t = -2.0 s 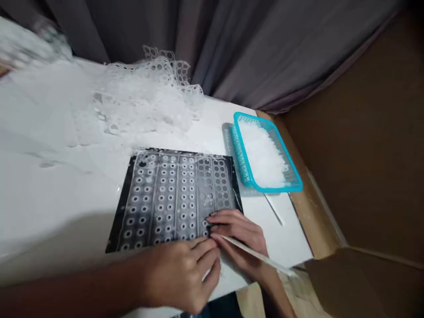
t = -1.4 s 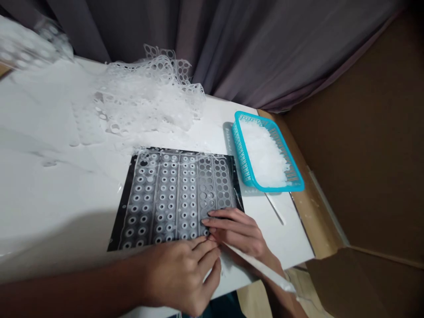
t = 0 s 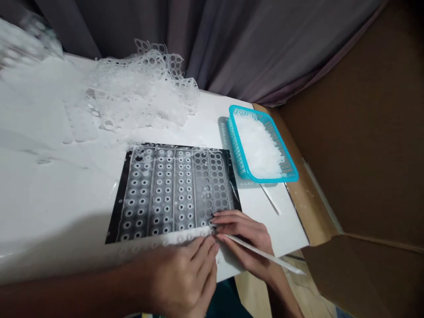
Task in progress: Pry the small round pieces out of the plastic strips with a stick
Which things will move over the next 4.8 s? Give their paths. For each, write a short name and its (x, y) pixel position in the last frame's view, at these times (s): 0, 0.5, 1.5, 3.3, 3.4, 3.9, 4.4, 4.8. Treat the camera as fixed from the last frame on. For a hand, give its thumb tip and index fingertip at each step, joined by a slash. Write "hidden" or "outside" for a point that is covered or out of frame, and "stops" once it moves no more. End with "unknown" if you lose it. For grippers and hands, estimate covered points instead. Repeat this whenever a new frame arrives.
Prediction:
long white stick: (262, 254) (257, 265) (256, 249) (255, 264) (251, 270) (276, 216) (318, 190) (219, 143)
left hand: (212, 286)/(219, 264) (211, 283)/(217, 263) (208, 264)/(215, 254) (208, 269)/(217, 256) (208, 266)/(216, 256) (209, 263)/(214, 254) (186, 179)/(194, 178) (158, 148)/(157, 149)
right hand: (222, 235)/(218, 235) (220, 237)/(214, 238) (217, 225)/(212, 226) (218, 231)/(211, 233) (218, 230)/(211, 230) (234, 200)/(229, 201) (253, 155)/(251, 155) (199, 149)/(202, 154)

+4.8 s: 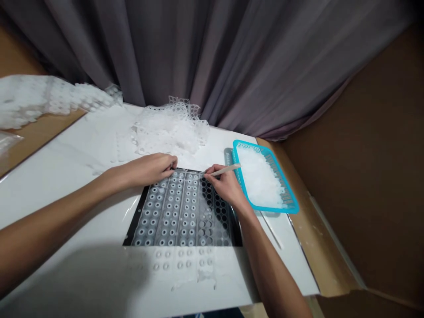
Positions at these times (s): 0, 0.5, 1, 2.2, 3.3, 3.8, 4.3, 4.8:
long white stick: (223, 170) (223, 168) (220, 162) (242, 222) (240, 256) (241, 254) (250, 224) (271, 263)
translucent plastic sheet of strips with round pieces: (182, 214) (184, 211) (186, 196) (185, 201) stops
left hand: (174, 171)/(174, 171) (177, 162)/(173, 166) unknown
right hand: (207, 174)/(208, 179) (209, 171)/(211, 176) (209, 163)/(207, 165) (214, 219)/(215, 219) (214, 225)/(219, 236) (212, 221)/(213, 230) (225, 203)/(222, 205) (237, 222)/(239, 221)

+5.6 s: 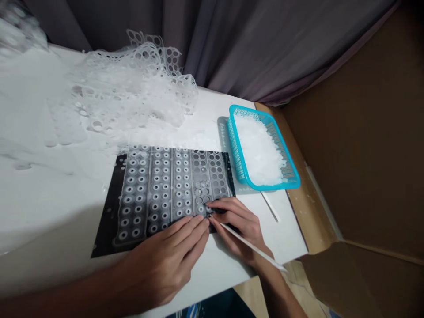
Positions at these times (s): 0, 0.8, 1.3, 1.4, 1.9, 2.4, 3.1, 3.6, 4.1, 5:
long white stick: (249, 245) (245, 259) (246, 259) (244, 259) (236, 254) (324, 203) (244, 244) (242, 247) (233, 268) (249, 231)
left hand: (194, 259)/(211, 233) (194, 262)/(208, 235) (194, 257)/(209, 234) (193, 255)/(209, 233) (193, 256)/(211, 234) (196, 263)/(210, 236) (194, 263)/(206, 234) (194, 262)/(206, 234) (194, 261)/(204, 237) (193, 257)/(203, 237)
right hand: (215, 220)/(212, 224) (215, 218)/(213, 225) (214, 218)/(211, 224) (214, 218)/(210, 224) (215, 210)/(211, 216) (274, 170)/(276, 172) (209, 220)/(208, 226) (208, 222)/(206, 228) (208, 225)/(200, 226) (211, 205)/(210, 213)

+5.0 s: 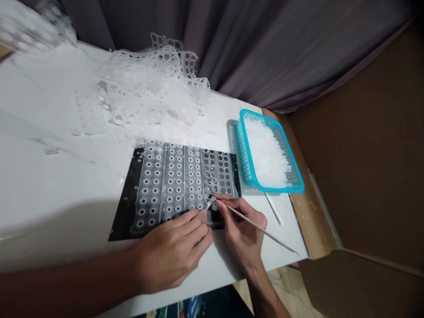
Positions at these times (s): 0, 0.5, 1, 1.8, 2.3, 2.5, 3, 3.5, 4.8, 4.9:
long white stick: (257, 227) (247, 255) (247, 259) (249, 225) (255, 236) (253, 237) (292, 246) (283, 246) (237, 274) (235, 273)
left hand: (201, 249)/(210, 232) (201, 249)/(211, 224) (201, 250)/(208, 225) (200, 247)/(206, 225) (199, 245)/(207, 224) (199, 245)/(207, 224) (199, 245)/(208, 224) (199, 249)/(211, 227) (200, 247)/(208, 232) (200, 246)/(208, 234)
right hand: (220, 201)/(219, 208) (219, 220)/(212, 222) (218, 222)/(210, 223) (216, 202)/(211, 206) (217, 213)/(215, 216) (216, 214)/(212, 217) (248, 197)/(247, 195) (237, 209)/(236, 209) (216, 226)/(206, 225) (216, 225)/(207, 223)

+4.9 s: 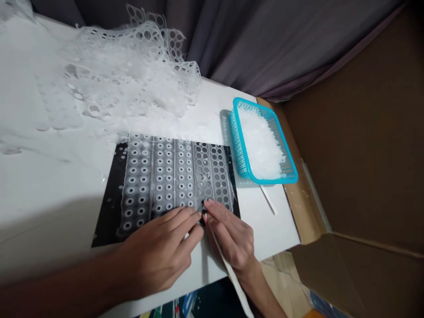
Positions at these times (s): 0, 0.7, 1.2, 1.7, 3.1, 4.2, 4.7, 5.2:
long white stick: (229, 269) (319, 217) (254, 244) (246, 266) (272, 247) (235, 259) (232, 254) (314, 228)
left hand: (194, 244)/(202, 230) (193, 250)/(210, 229) (193, 247)/(210, 227) (193, 245)/(210, 227) (198, 272)/(209, 249) (192, 267)/(200, 244) (194, 267)/(198, 244) (195, 275)/(205, 251)
right hand: (210, 221)/(200, 220) (278, 173)/(280, 173) (218, 218)/(214, 220) (217, 223)/(211, 225) (222, 206)/(221, 206) (201, 227)/(194, 232) (201, 218)/(191, 219) (258, 176)/(259, 176)

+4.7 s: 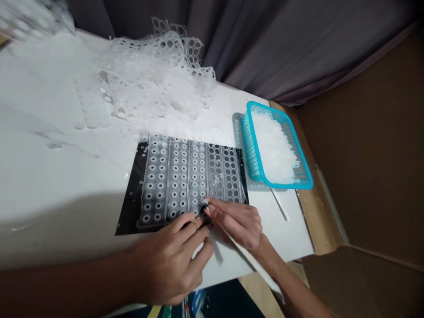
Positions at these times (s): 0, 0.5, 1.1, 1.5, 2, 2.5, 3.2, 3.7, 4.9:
long white stick: (245, 254) (333, 234) (245, 240) (245, 263) (255, 243) (316, 233) (247, 239) (247, 237) (239, 230)
left hand: (206, 263)/(210, 242) (208, 271)/(217, 249) (208, 278)/(219, 249) (206, 253)/(217, 243) (206, 262)/(220, 237) (205, 266)/(222, 235) (204, 264)/(215, 238) (205, 259)/(212, 235) (203, 264)/(213, 236)
right hand: (214, 217)/(205, 217) (272, 179)/(274, 179) (204, 224)/(197, 223) (205, 224)/(202, 229) (214, 197)/(210, 203) (258, 187)/(258, 189) (212, 216)/(207, 217) (216, 200)/(209, 200) (202, 217)/(197, 216)

